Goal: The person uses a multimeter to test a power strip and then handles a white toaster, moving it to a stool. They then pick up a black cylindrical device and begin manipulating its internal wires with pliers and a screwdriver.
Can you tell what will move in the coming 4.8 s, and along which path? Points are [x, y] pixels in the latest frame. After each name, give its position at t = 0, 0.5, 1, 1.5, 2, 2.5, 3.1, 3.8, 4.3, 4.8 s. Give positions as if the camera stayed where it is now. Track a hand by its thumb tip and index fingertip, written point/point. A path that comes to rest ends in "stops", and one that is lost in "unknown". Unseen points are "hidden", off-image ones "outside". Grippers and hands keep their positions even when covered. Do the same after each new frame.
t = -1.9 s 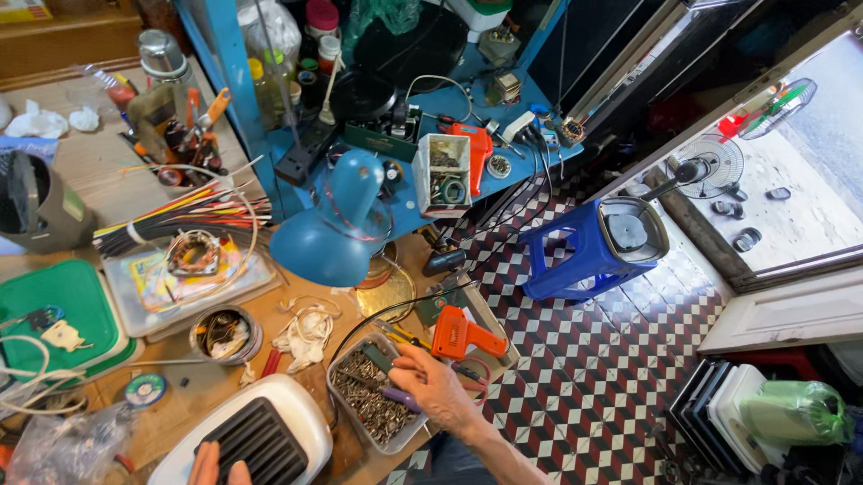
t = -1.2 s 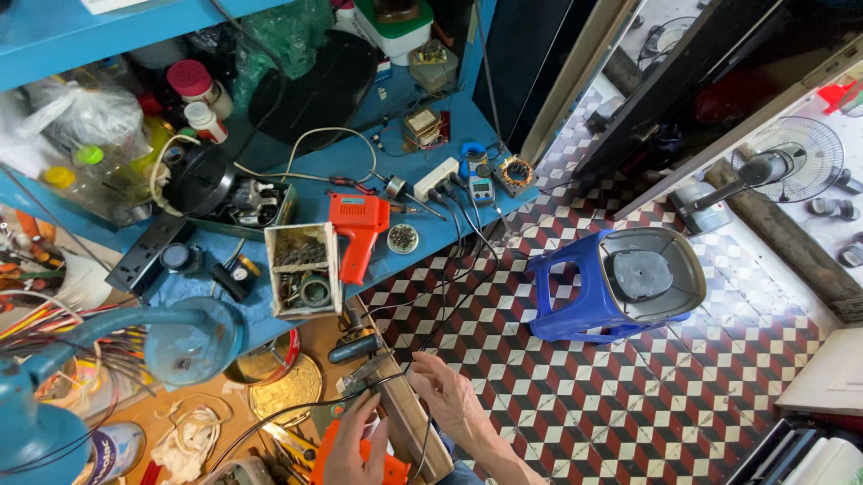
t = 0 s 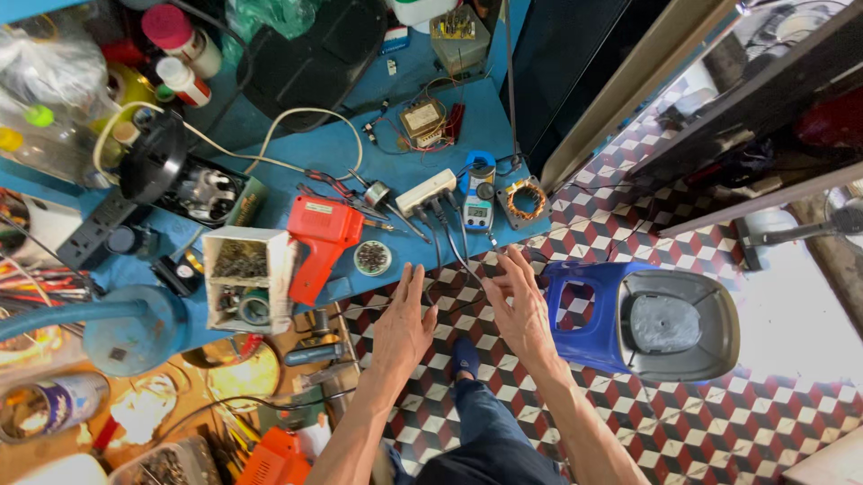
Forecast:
left hand: [433, 305]/[416, 264] [443, 302]/[415, 257] [445, 301]/[415, 258] [448, 296]/[416, 252] [447, 295]/[415, 251] [446, 297]/[417, 253] [489, 228]/[464, 207] [455, 250]/[456, 214] [457, 258]/[462, 234] [465, 249]/[459, 232]
right hand: [487, 283]/[500, 255] [483, 278]/[490, 257] [484, 282]/[486, 259] [487, 280]/[488, 258] [485, 279]/[486, 256] [486, 278]/[489, 256] [492, 280]/[489, 250] [483, 234]/[494, 214] [497, 247]/[501, 224] [509, 211]/[546, 161]

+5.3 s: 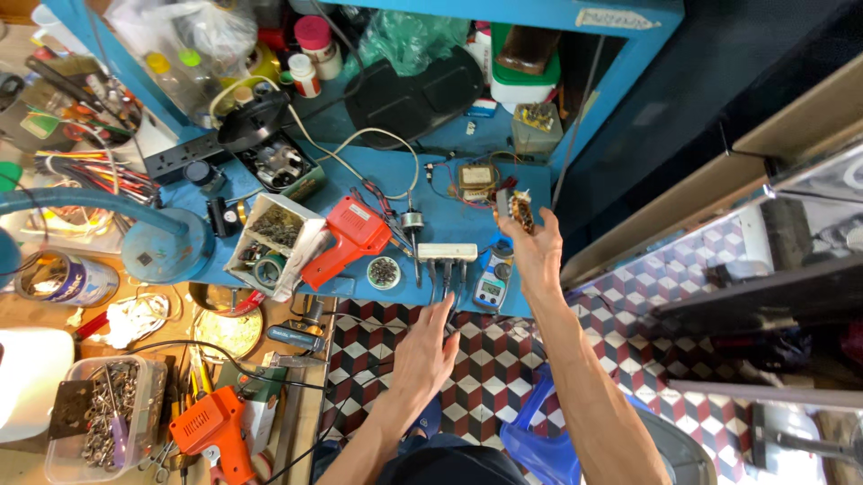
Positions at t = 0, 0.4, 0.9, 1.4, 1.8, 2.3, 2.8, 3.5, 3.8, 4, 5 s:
motor stator with copper windings: [516, 209] [441, 200] [437, 204] [440, 223] stops
left hand: [455, 336]/[447, 294] [404, 370]/[385, 331] [375, 378]/[354, 342] [413, 397]/[403, 363] [425, 420]/[418, 389] [396, 424]/[396, 404] [340, 463]/[337, 474] outside outside [275, 465]/[277, 453] [324, 414]/[325, 405]
right hand: [504, 218]/[544, 204] [434, 208]/[457, 189] [425, 225]/[456, 185] [510, 317]/[524, 298] [496, 338]/[520, 313] [489, 351]/[510, 322] [418, 434]/[441, 396] outside [338, 454]/[374, 424] [419, 385]/[445, 363] [447, 369]/[467, 348]

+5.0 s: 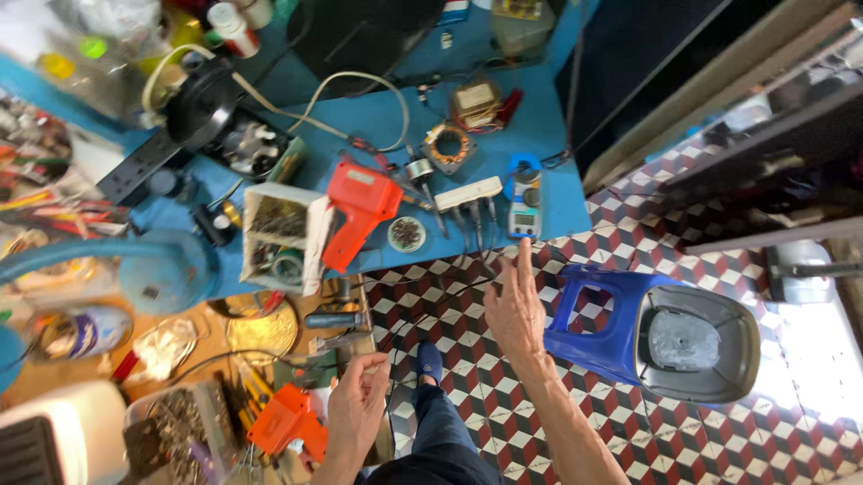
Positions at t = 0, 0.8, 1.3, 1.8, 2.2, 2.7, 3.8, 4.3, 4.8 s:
left hand: [387, 368]/[384, 360] [3, 433]/outside [34, 433]/outside outside outside outside outside outside/[31, 435] [67, 422]/[21, 398]
right hand: [492, 291]/[506, 265] [244, 438]/[240, 409] outside/[119, 484] outside outside outside outside outside outside

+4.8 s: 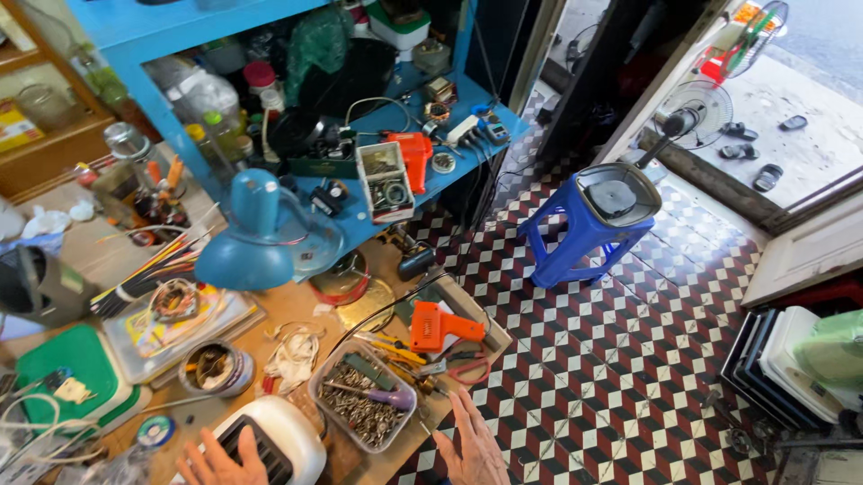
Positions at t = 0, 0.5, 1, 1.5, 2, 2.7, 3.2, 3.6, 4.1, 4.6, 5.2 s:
left hand: [251, 424]/[202, 422] [395, 372]/[392, 357] [483, 241]/[485, 255] [479, 212]/[483, 223] [477, 204]/[480, 214] [487, 200]/[488, 211] [492, 203]/[490, 216] [492, 210]/[487, 218] [490, 210]/[484, 219] [490, 215]/[484, 222] [487, 220]/[482, 227]
right hand: [438, 430]/[456, 390] [474, 361]/[486, 327] [513, 267]/[522, 245] [511, 183]/[515, 169] [485, 148]/[497, 125] [476, 148]/[488, 123] [476, 150]/[487, 124] [476, 148]/[487, 123] stops

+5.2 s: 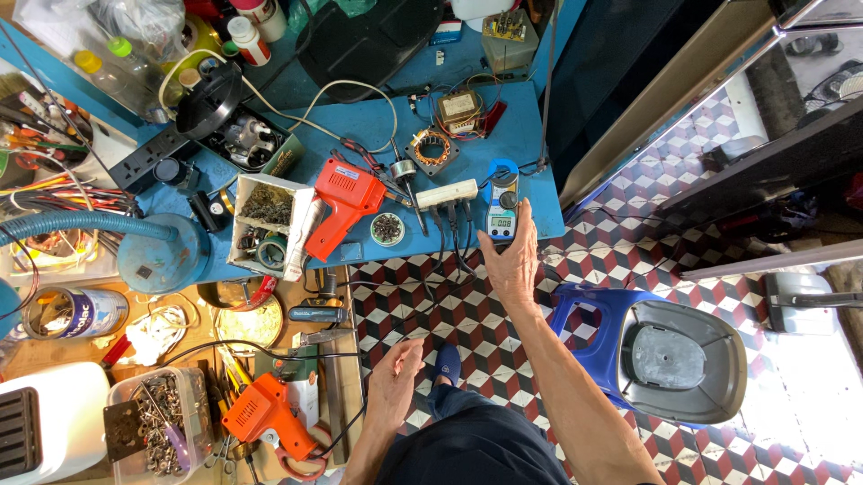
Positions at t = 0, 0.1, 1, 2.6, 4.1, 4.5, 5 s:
left hand: [417, 348]/[421, 341] [418, 348]/[422, 341] [416, 352]/[420, 345] outside outside outside outside
right hand: [480, 235]/[529, 200] [481, 235]/[530, 199] [480, 236]/[528, 201] [413, 381]/[453, 360] outside/[58, 458] outside outside/[3, 398]

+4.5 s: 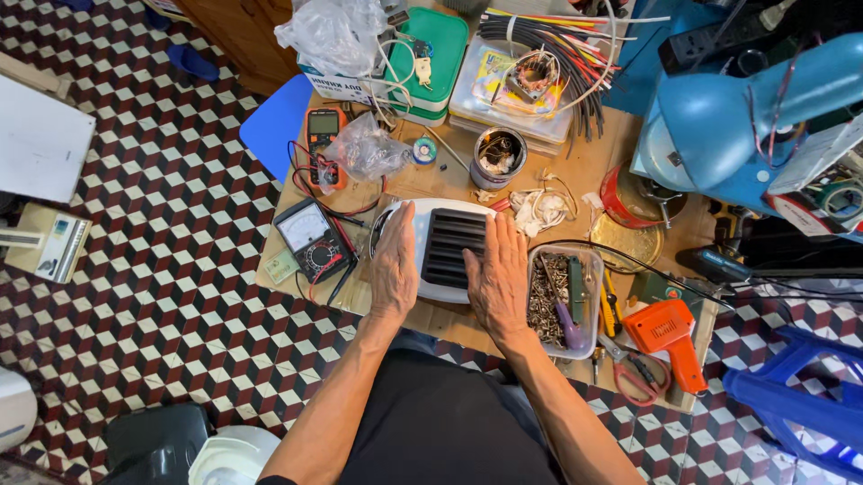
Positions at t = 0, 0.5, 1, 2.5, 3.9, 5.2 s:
left hand: [411, 238]/[410, 205] [417, 220]/[427, 200] [422, 219]/[434, 203] [489, 286]/[496, 250] [484, 287]/[487, 244] outside
right hand: [466, 255]/[492, 216] [453, 250]/[479, 219] [508, 266]/[538, 243] [507, 290]/[542, 272] [509, 333]/[544, 315] outside

